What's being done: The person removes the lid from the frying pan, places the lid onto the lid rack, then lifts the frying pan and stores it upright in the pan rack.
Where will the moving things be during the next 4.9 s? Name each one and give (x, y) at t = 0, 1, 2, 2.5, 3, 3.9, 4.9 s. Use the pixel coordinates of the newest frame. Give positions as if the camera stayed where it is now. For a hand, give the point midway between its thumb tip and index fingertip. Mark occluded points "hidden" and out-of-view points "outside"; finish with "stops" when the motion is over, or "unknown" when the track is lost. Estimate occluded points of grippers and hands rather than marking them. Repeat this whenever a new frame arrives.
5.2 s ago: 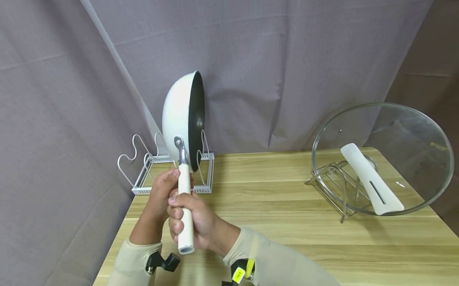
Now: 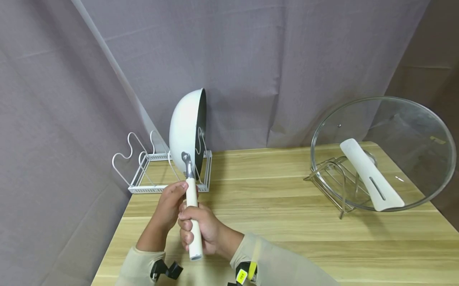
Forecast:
white frying pan: (188, 145) (189, 151) (188, 153) (188, 153) (188, 153) (189, 154) hidden
left hand: (199, 188) (200, 192) (203, 197) (206, 196) (205, 197) (204, 201) unknown
right hand: (190, 215) (192, 219) (195, 226) (198, 226) (195, 218) (209, 216) unknown

